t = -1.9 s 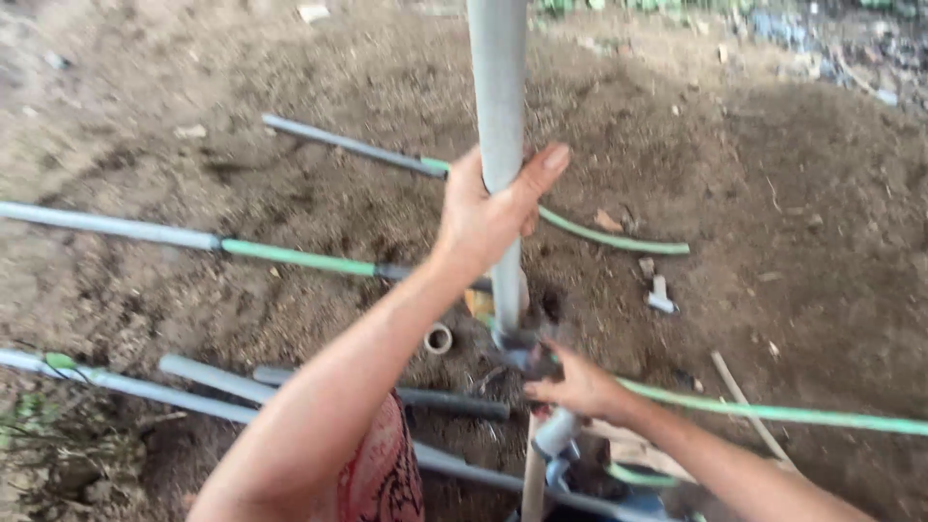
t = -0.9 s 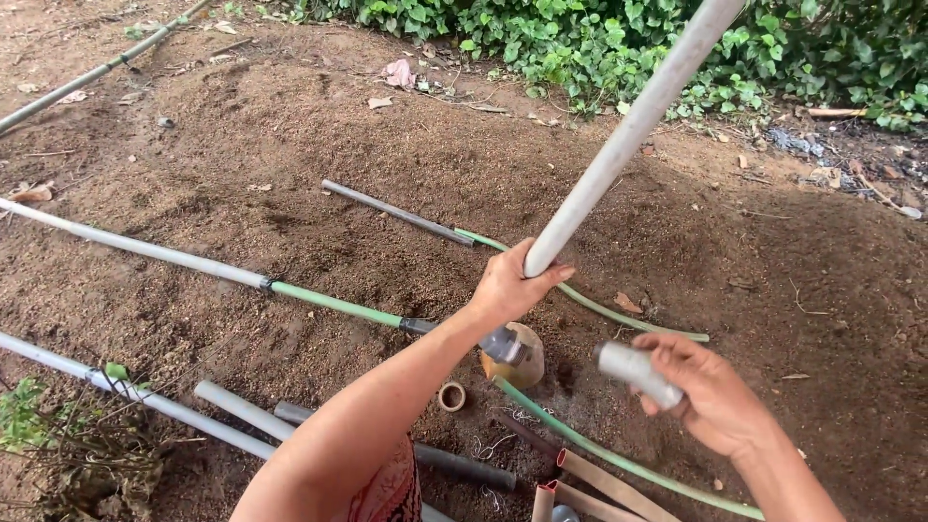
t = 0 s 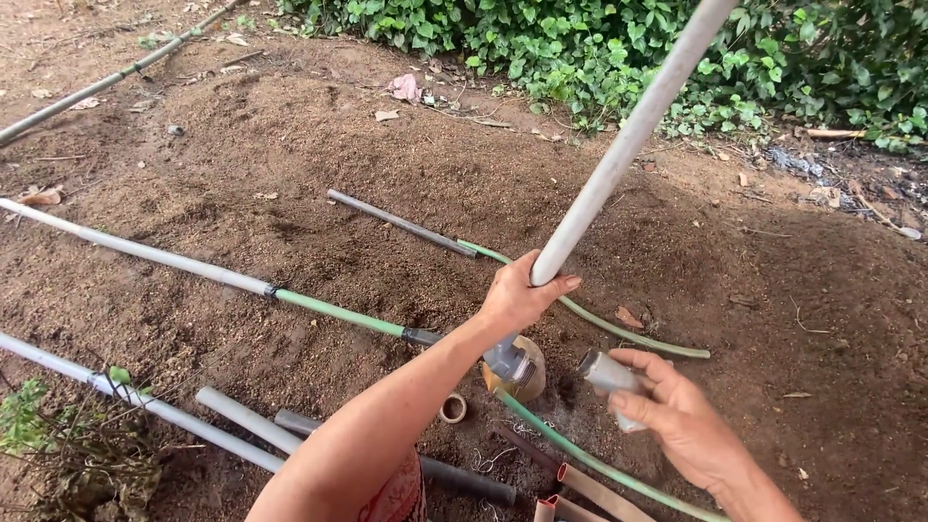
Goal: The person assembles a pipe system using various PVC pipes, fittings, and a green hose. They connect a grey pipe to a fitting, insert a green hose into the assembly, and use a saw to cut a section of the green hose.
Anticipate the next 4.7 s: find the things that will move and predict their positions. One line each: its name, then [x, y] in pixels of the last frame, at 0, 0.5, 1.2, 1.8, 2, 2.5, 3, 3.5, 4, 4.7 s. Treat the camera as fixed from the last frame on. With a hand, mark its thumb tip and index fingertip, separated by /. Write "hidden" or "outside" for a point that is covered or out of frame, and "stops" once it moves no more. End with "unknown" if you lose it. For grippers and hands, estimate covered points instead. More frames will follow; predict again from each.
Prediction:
long grey PVC pipe with elbow: [612, 167] [580, 164] [531, 197] [526, 191] [529, 193] [542, 201] [596, 212] [605, 390] [609, 393] [570, 279]
grey PVC fitting: [613, 383] [612, 380] [584, 384] [576, 386] [571, 387] [566, 391] [601, 389] [657, 399] [692, 435] [622, 329]
left hand: [574, 283]/[559, 267] [570, 273]/[553, 260] [560, 250]/[538, 257] [557, 248]/[536, 260] [557, 249]/[535, 260] [566, 256]/[548, 264] [512, 275]/[500, 255] [477, 311]/[476, 301] [437, 279]/[442, 274] [597, 290]/[566, 283]
right hand: [617, 398]/[609, 354] [596, 401]/[601, 361] [570, 402]/[580, 351] [580, 407]/[577, 358] [578, 408]/[575, 357] [575, 414]/[569, 365] [610, 396]/[608, 365] [656, 422]/[651, 349] [683, 468]/[665, 413] [597, 345]/[617, 309]

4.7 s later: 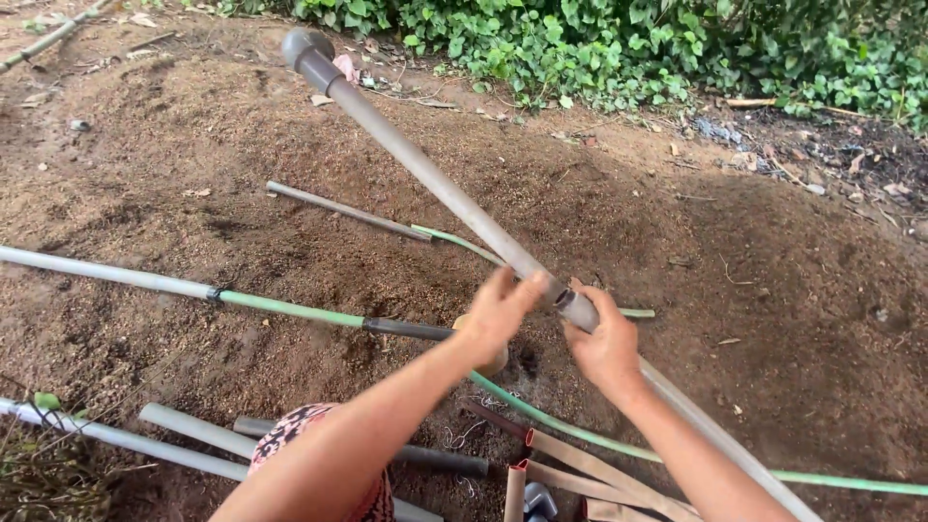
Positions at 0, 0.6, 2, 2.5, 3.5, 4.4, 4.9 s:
long grey PVC pipe with elbow: [525, 264] [454, 246] [284, 229] [292, 230] stops
grey PVC fitting: [577, 309] [578, 315] [655, 349] [655, 352] [663, 339] stops
left hand: [550, 272]/[521, 268] [441, 214]/[425, 226] [242, 187]/[248, 193] [241, 183]/[247, 189] [238, 188]/[246, 193] [237, 191]/[246, 196] [243, 196]/[250, 200]
right hand: [555, 326]/[571, 289] [569, 331]/[569, 287] [654, 335]/[641, 327] [658, 338]/[641, 322] [658, 338]/[668, 323] [656, 348]/[668, 320] [657, 348]/[672, 321]

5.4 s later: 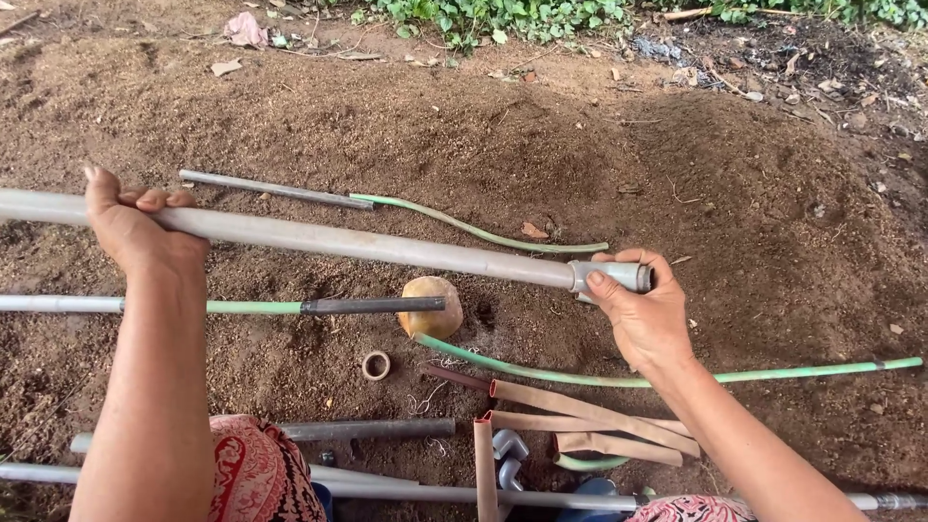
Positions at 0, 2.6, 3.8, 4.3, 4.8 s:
long grey PVC pipe with elbow: [196, 222] hidden [183, 321] [235, 363] [198, 364]
grey PVC fitting: [609, 278] [555, 500] stops
long tan flat hose: [594, 423] [594, 423] [564, 450] [543, 422] [562, 456]
right hand: [604, 275]/[619, 253] [522, 472]/[528, 445] [474, 413]/[471, 384] [498, 407]/[502, 390] [478, 399]/[482, 366]

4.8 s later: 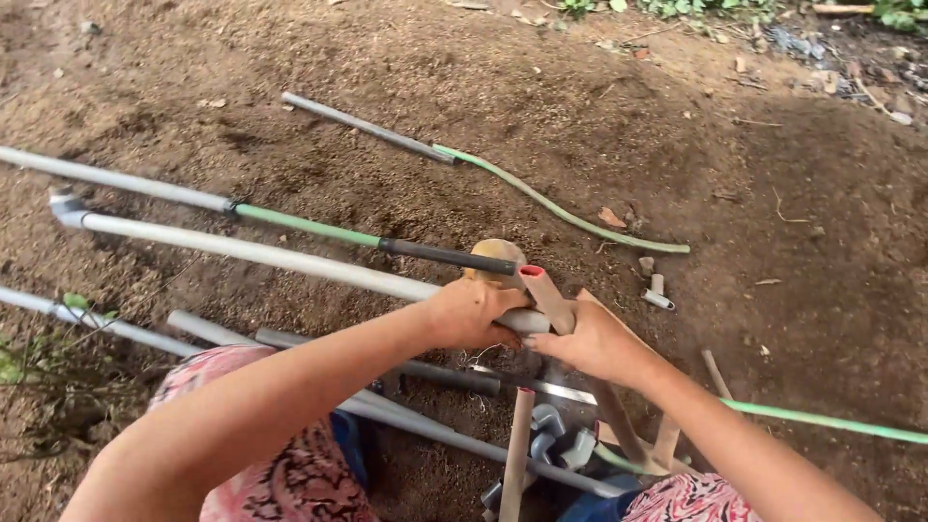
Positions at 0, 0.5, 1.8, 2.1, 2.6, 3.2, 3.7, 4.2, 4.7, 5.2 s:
long grey PVC pipe with elbow: [297, 262] [377, 235] [324, 270] [323, 269] [327, 275] [312, 272] [313, 272] [315, 273] [313, 278] [306, 278]
long tan flat hose: [616, 413] [773, 432] [781, 385] [782, 454] [779, 408] [779, 381] [779, 379] [773, 388] [772, 380] [773, 399]
left hand: [523, 349]/[526, 301] [531, 275]/[520, 252] [543, 348]/[524, 312] [535, 348]/[517, 313] [533, 344]/[530, 317] [525, 346]/[526, 313] [530, 354]/[526, 315] [546, 353]/[542, 316] [543, 353]/[549, 317] [533, 360]/[538, 327]
right hand: [537, 348]/[544, 320] [568, 346]/[566, 341] [582, 336]/[582, 335] [552, 350]/[561, 328] [553, 346]/[561, 342] [598, 352]/[591, 331] [596, 349]/[590, 321] [592, 353]/[586, 320] [587, 358]/[579, 320] [574, 365]/[575, 332]

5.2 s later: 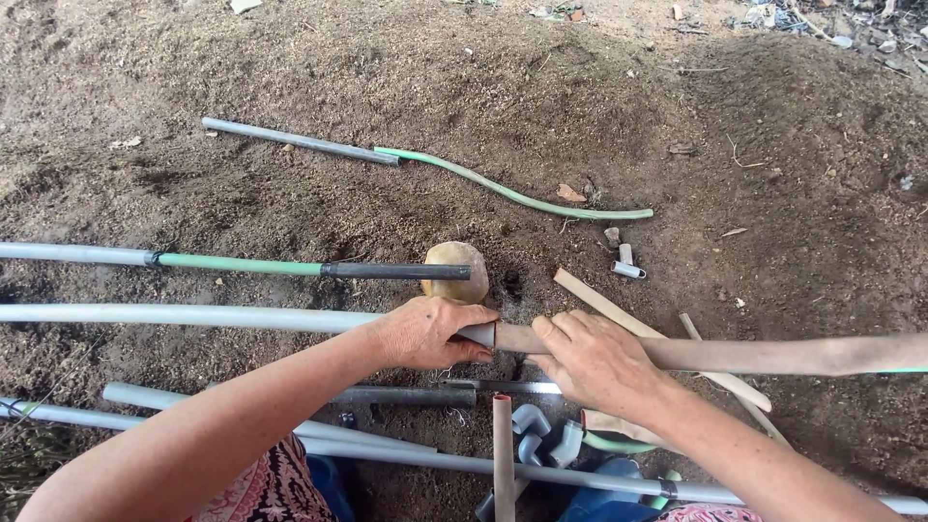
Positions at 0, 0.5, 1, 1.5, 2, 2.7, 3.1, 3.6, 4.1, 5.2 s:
long grey PVC pipe with elbow: [239, 316] [226, 320] [231, 320] [231, 318] [216, 321] [182, 308] [212, 317] [293, 309] [315, 302] [185, 364]
long tan flat hose: [740, 357] [732, 381] [735, 376] [739, 378] [724, 370] [705, 360] [713, 356] [793, 411] [802, 418] [748, 418]
left hand: [491, 360]/[495, 324] [492, 359]/[495, 320] [491, 359]/[492, 321] [494, 363]/[489, 334] [488, 365]/[501, 325] [438, 352]/[446, 324] [436, 352]/[434, 325] [427, 353]/[427, 329] [413, 337]/[414, 323] [385, 427]/[389, 397]
right hand: [538, 356]/[535, 322] [536, 343]/[541, 327] [525, 351]/[534, 330] [530, 363]/[539, 340] [540, 360]/[546, 340] [507, 343]/[519, 326] [511, 346]/[519, 328] [568, 348]/[570, 343] [616, 377]/[627, 372] [611, 463]/[620, 454]

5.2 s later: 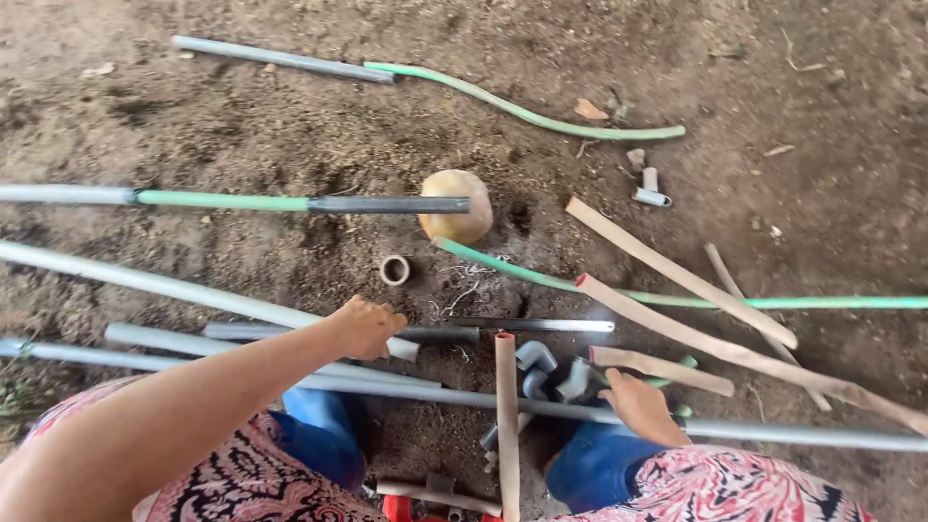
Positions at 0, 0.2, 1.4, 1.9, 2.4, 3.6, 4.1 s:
long grey PVC pipe with elbow: [181, 290] [184, 264] stops
short green hose piece: [657, 383] [657, 383] hidden [543, 189] [421, 176] [541, 277] [448, 218]
metal saw blade: [529, 325] [529, 325] [529, 325] [529, 325] [537, 351] [548, 358] [577, 343]
grey pipe with green and black end sections: [135, 197] [135, 197] [139, 192] [152, 205] stops
left hand: [386, 356]/[391, 328] [382, 314]/[383, 297] [380, 243]/[372, 229] [486, 268]/[497, 206] [439, 217]/[437, 206] [533, 291]/[534, 273] [460, 237]/[462, 222]

